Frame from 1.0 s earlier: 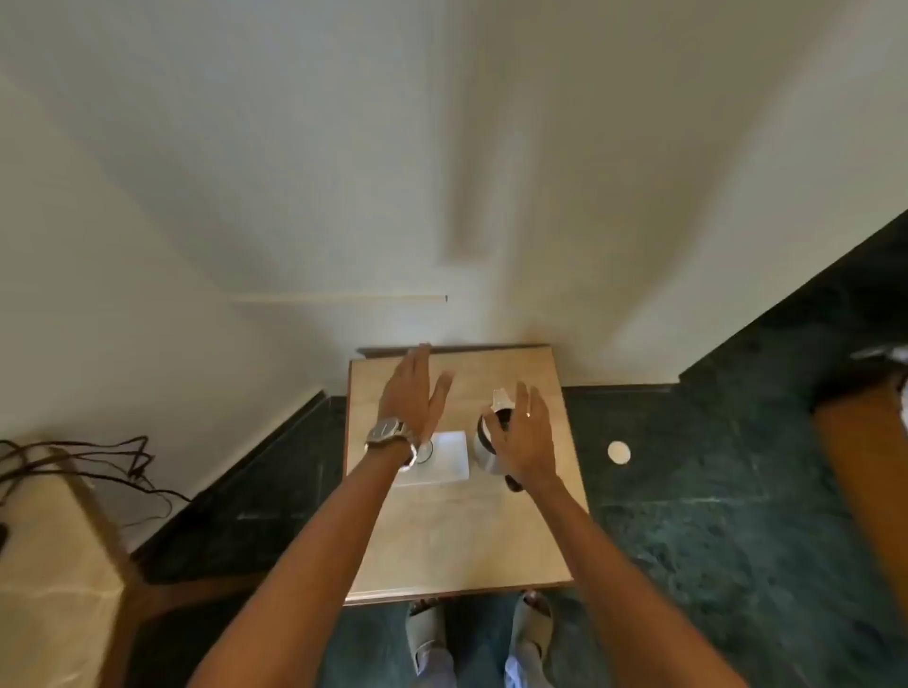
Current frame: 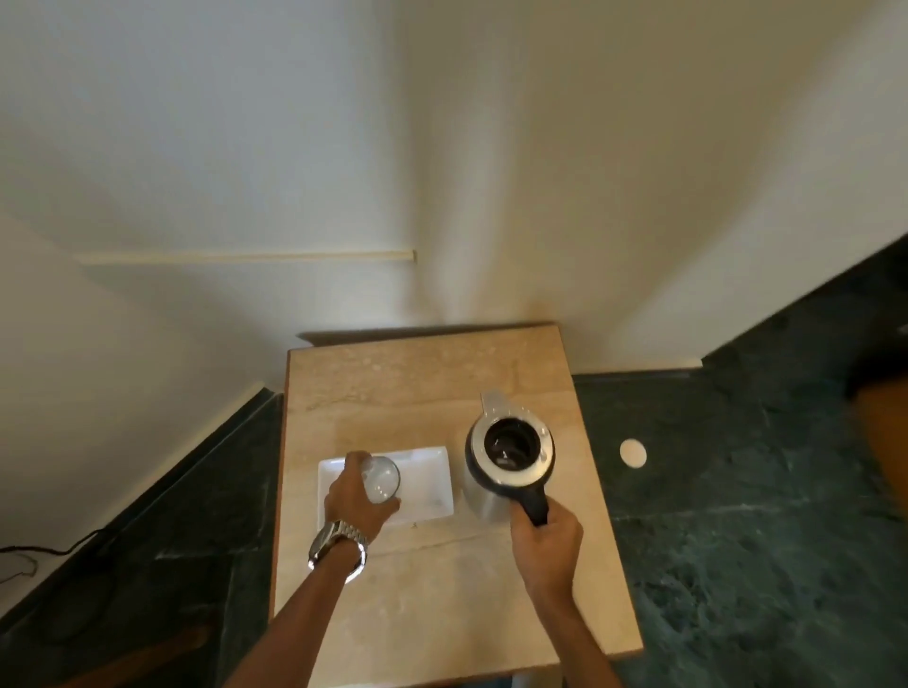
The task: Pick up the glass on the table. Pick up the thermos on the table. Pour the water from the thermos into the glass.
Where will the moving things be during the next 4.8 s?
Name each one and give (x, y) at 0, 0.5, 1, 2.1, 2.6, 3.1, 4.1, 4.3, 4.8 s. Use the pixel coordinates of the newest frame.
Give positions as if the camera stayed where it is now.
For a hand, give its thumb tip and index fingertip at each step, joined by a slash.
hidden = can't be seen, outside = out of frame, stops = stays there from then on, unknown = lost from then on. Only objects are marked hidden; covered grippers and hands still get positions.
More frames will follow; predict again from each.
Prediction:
clear drinking glass: (380, 479) (351, 606) outside outside outside outside outside outside outside
steel thermos with black handle: (505, 460) (569, 587) outside outside outside outside outside outside outside
left hand: (404, 506)/(376, 463) (422, 627)/(372, 533) outside outside outside outside outside outside outside
right hand: (510, 504)/(512, 520) (644, 657)/outside outside outside outside outside outside outside outside

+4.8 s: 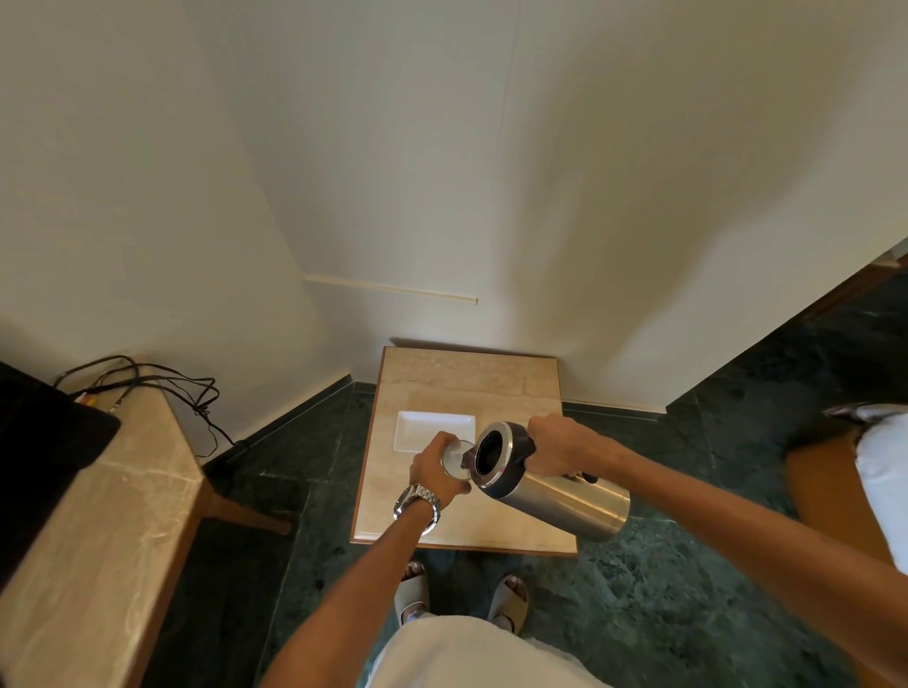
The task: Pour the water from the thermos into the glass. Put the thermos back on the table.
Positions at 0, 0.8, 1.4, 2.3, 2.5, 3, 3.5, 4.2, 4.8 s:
clear drinking glass: (457, 458) (457, 463) (457, 463) (461, 450) (469, 432) (448, 412) (436, 418) (442, 423) (440, 410)
steel thermos with black handle: (549, 482) (549, 485) (550, 485) (544, 480) (539, 466) (515, 412) (512, 406) stops
left hand: (477, 480)/(457, 441) (478, 485)/(457, 444) (480, 486)/(459, 447) (484, 471)/(462, 438) (489, 453)/(465, 420) (465, 430)/(442, 403) (449, 433)/(431, 411) (457, 438)/(436, 418) (462, 423)/(420, 390)
right hand: (522, 462)/(524, 445) (520, 464)/(522, 446) (522, 464)/(523, 447) (541, 465)/(548, 466) (561, 461)/(573, 475) (520, 429)/(524, 441) (511, 422)/(510, 428) (513, 431)/(512, 435) (516, 418)/(532, 421)

